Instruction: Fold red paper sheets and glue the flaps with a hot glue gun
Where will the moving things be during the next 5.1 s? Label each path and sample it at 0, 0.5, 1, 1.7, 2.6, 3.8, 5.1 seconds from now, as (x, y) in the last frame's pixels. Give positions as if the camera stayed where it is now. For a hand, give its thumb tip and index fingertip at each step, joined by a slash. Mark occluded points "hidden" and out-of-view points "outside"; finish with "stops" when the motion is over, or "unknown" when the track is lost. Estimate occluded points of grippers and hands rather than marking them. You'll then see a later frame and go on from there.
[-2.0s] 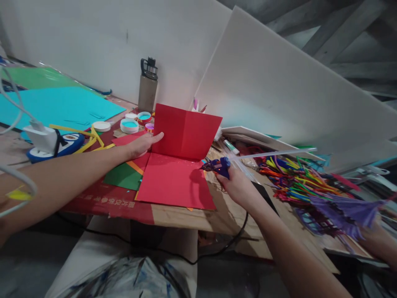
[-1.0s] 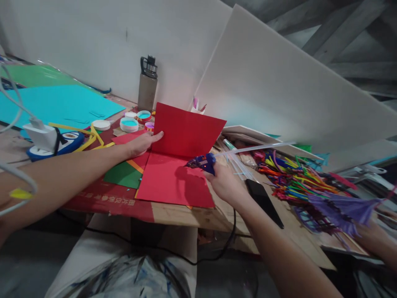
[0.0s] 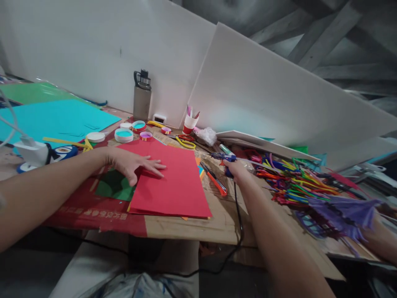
blue hot glue gun: (226, 160) (212, 159) (219, 164) stops
left hand: (139, 189)/(163, 177) (173, 185)/(180, 165) (169, 188)/(170, 161) (172, 166)/(166, 150) (173, 166)/(173, 153) unknown
right hand: (222, 159)/(224, 163) (208, 157)/(211, 154) (168, 169)/(173, 157) (171, 167)/(177, 155) (174, 166)/(177, 155) (163, 152)/(170, 143) (171, 165)/(178, 154)

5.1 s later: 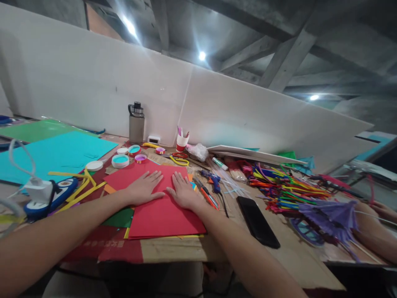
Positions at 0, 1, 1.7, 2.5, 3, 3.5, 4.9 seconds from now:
blue hot glue gun: (213, 180) (213, 180) (213, 180) (213, 180) (215, 172) (218, 175) (192, 186)
left hand: (165, 193)/(164, 176) (157, 207)/(157, 185) (162, 198)/(168, 186) (153, 186)/(161, 189) (156, 188)/(158, 184) (156, 182)/(157, 178) (155, 177)/(155, 177)
right hand: (167, 186)/(173, 174) (174, 199)/(177, 185) (171, 237)/(168, 212) (181, 197)/(180, 199) (209, 171)/(211, 173) (213, 178)/(215, 178) (191, 200)/(189, 192)

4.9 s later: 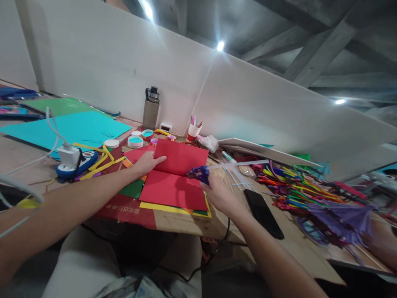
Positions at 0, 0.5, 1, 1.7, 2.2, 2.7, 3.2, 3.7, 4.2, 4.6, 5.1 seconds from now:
red folded paper: (176, 175) (176, 175) (174, 175) (170, 174) (169, 176) (167, 178) (166, 178) (166, 179) (170, 175) stops
blue hot glue gun: (200, 174) (202, 175) (169, 166) (182, 170) (166, 167) (163, 165) (164, 164) (165, 165) (177, 169) (193, 172) (203, 174)
right hand: (201, 182)/(199, 176) (203, 183)/(202, 181) (172, 176)/(173, 171) (183, 177)/(184, 177) (167, 174)/(168, 171) (165, 172)/(165, 170) (165, 170)/(167, 169) (165, 172)/(166, 170) (179, 176)/(179, 174) (194, 178)/(194, 178) (204, 179)/(205, 181)

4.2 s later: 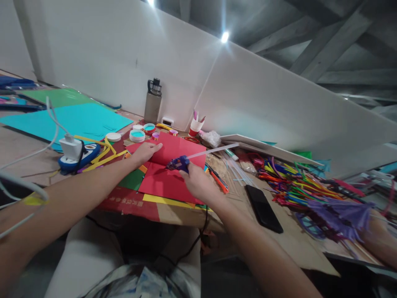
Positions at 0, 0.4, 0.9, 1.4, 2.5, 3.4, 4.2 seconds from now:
blue hot glue gun: (180, 163) (195, 166) (205, 169) (215, 171) (212, 172) (191, 168) (184, 169)
right hand: (181, 170)/(182, 168) (196, 172)/(196, 173) (206, 174)/(207, 175) (216, 176)/(217, 178) (213, 178)/(214, 179) (194, 175)/(196, 177) (185, 176)/(187, 175)

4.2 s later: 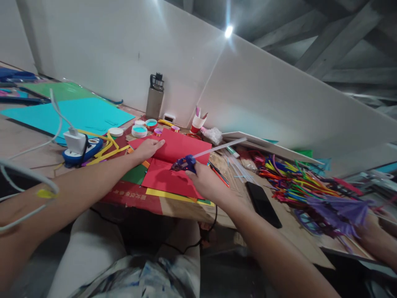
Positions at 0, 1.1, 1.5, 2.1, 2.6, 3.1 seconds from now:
blue hot glue gun: (185, 164) (168, 154) (177, 160) (197, 163) (197, 160) (202, 163)
right hand: (187, 171)/(188, 171) (169, 161)/(170, 158) (176, 168)/(176, 167) (198, 169)/(199, 171) (199, 167)/(200, 168) (203, 170)/(203, 171)

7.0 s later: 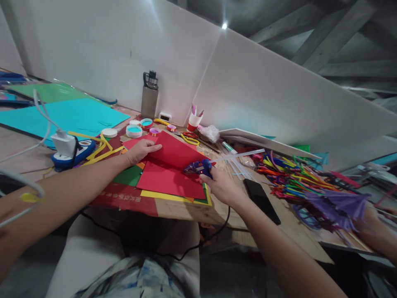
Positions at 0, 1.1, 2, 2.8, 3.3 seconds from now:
blue hot glue gun: (202, 167) (225, 173) hidden (220, 159) (220, 159)
left hand: (163, 147)/(158, 153) (157, 138)/(159, 162) unknown
right hand: (201, 174)/(201, 177) (226, 178)/(226, 186) unknown

